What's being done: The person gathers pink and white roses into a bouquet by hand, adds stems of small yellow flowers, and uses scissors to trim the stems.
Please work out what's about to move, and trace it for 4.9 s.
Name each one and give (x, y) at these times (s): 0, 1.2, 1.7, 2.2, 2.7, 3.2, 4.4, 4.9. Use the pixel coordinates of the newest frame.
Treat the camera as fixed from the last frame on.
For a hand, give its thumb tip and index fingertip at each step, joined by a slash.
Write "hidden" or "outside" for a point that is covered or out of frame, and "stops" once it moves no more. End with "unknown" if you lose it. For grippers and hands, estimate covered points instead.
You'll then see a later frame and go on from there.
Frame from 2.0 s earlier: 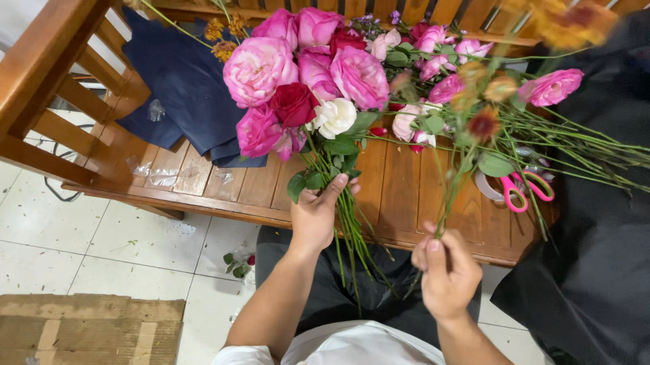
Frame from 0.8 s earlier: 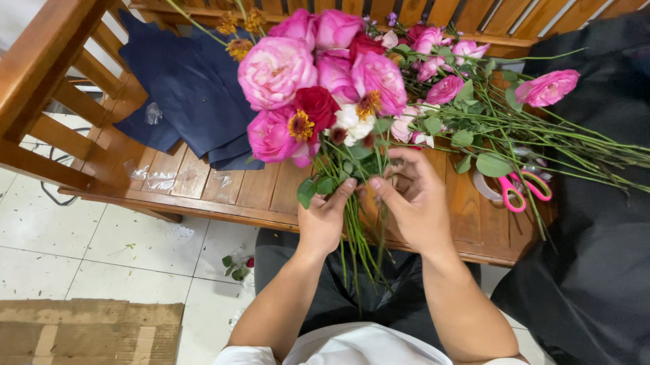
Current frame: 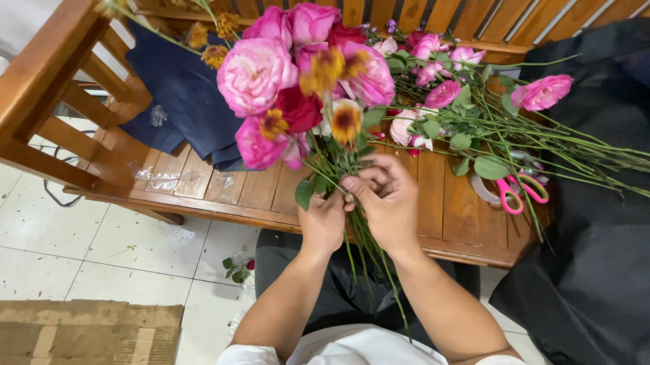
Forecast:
bouquet of pink, red and white roses: (310, 122) (346, 125) (342, 130) (351, 124) (352, 122) (333, 122) (310, 174) (315, 182)
sprig of small yellow flowers: (330, 117) (378, 139) (365, 147) (360, 137) (364, 135) (320, 138) (255, 173) (276, 164)
left hand: (343, 178)/(347, 181) (345, 200)/(350, 197) (349, 220)/(351, 220) (349, 184)/(355, 196) (345, 191)/(351, 192) (352, 188)/(350, 213) (321, 172)/(331, 180) (343, 217)/(348, 201)
right hand: (348, 178)/(361, 163) (347, 185)/(355, 162) (346, 188)/(356, 167) (347, 193)/(359, 171) (353, 192)/(357, 164) (352, 203)/(341, 197) (332, 178)/(353, 193) (346, 183)/(366, 197)

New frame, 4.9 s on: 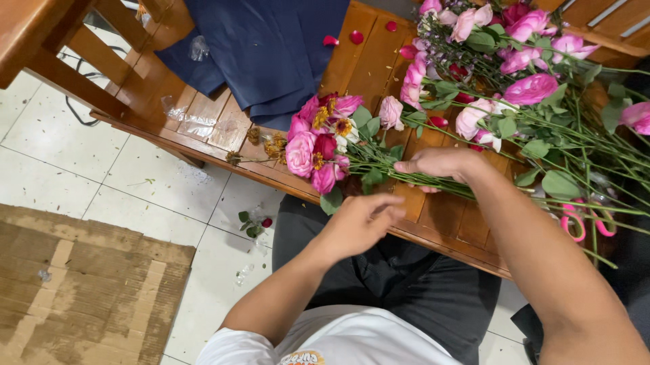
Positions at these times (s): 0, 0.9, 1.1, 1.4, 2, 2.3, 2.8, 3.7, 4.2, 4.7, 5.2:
sprig of small yellow flowers: (327, 132) (328, 132) (334, 121) stops
roll of clear tape: (546, 201) (546, 201) (546, 201) (546, 201) (546, 201) (543, 193) (571, 175) (454, 214) (423, 237) (438, 247) (439, 255)
left hand: (394, 208)/(400, 191) (384, 179)/(394, 149) (384, 172)/(396, 138) (395, 175)/(414, 156) (422, 194)/(443, 188) (420, 207)/(442, 204) (417, 218)/(436, 216) (439, 222)/(441, 183) (409, 230)/(417, 216) (438, 271)/(447, 229) (432, 261)/(439, 236)
right hand: (395, 167)/(412, 185) (394, 177)/(396, 155) (392, 176)/(395, 157) (401, 174)/(406, 152) (555, 199)/(557, 194) (539, 192)/(560, 190) (593, 177)/(584, 176) (507, 225)/(479, 224) (437, 270)/(456, 238) (433, 256)/(442, 234) (433, 270)/(442, 247)

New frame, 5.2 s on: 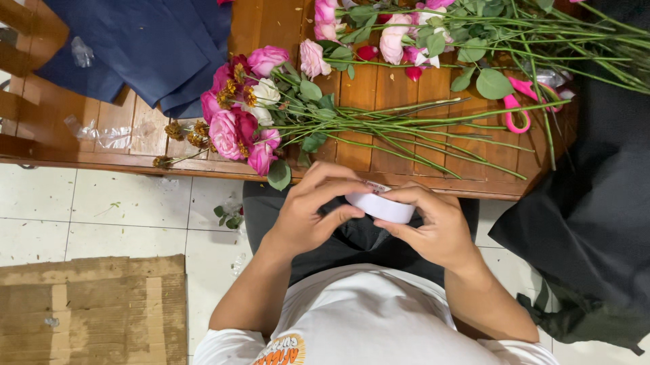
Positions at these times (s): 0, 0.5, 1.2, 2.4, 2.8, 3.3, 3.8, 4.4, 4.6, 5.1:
roll of clear tape: (380, 204) (378, 204) (382, 189) (441, 211) (473, 186) (462, 77) (420, 49) (422, 62) stops
pink-handled scissors: (522, 99) (522, 99) (522, 99) (522, 99) (522, 99) (522, 99) (522, 99) (522, 99) (522, 99) (539, 95)
left hand: (366, 214)/(367, 186) (368, 211)/(369, 192) (349, 197)/(349, 195) (230, 162)/(229, 165) (198, 154)/(203, 160) (249, 197)/(246, 201) (295, 184)/(291, 188) (297, 191)/(294, 196) (296, 190)/(292, 196) (295, 185)/(291, 189)
right hand: (377, 220)/(381, 194) (373, 216)/(376, 195) (376, 216)/(376, 200) (454, 247)/(448, 214) (484, 222)/(490, 202) (491, 105)/(483, 83) (433, 72)/(434, 61) (556, 75)/(549, 80) (538, 88)/(524, 85) (523, 136)/(521, 121)

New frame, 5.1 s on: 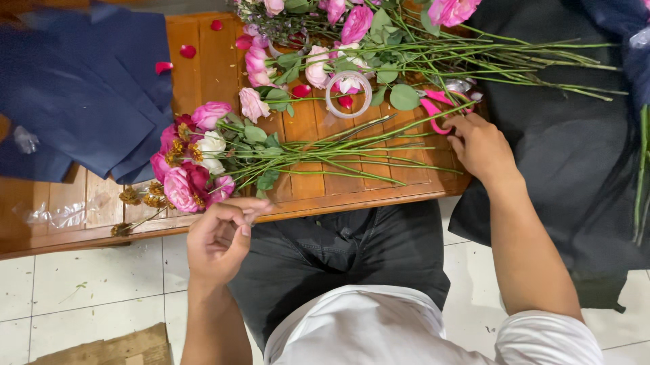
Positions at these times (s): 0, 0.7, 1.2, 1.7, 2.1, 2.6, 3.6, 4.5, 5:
pink-handled scissors: (437, 104) (483, 99) (518, 111) (536, 115) (563, 120) (427, 109) (379, 187) (359, 136) (347, 128)
left hand: (248, 224)/(245, 227) (245, 221)/(243, 224) (232, 199)/(231, 203) (237, 202)/(234, 207) (234, 214)/(233, 215) (236, 213)/(234, 214) (238, 211)/(236, 214) (235, 201)/(230, 207) (235, 205)/(232, 210)
right hand: (450, 138)/(445, 125) (551, 87)/(550, 90) (581, 90)/(569, 97) unknown

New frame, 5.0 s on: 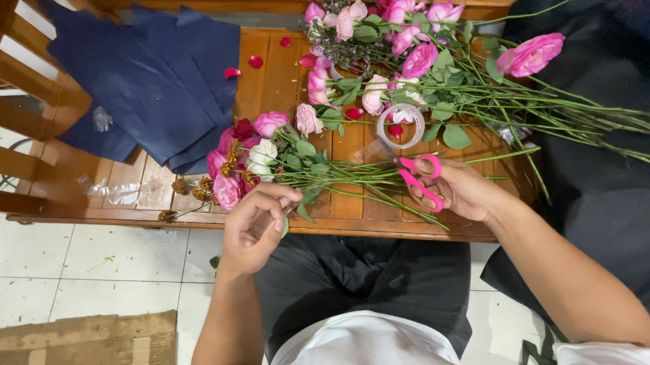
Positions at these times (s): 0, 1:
right hand: (419, 161)/(404, 175) (413, 174)/(416, 173)

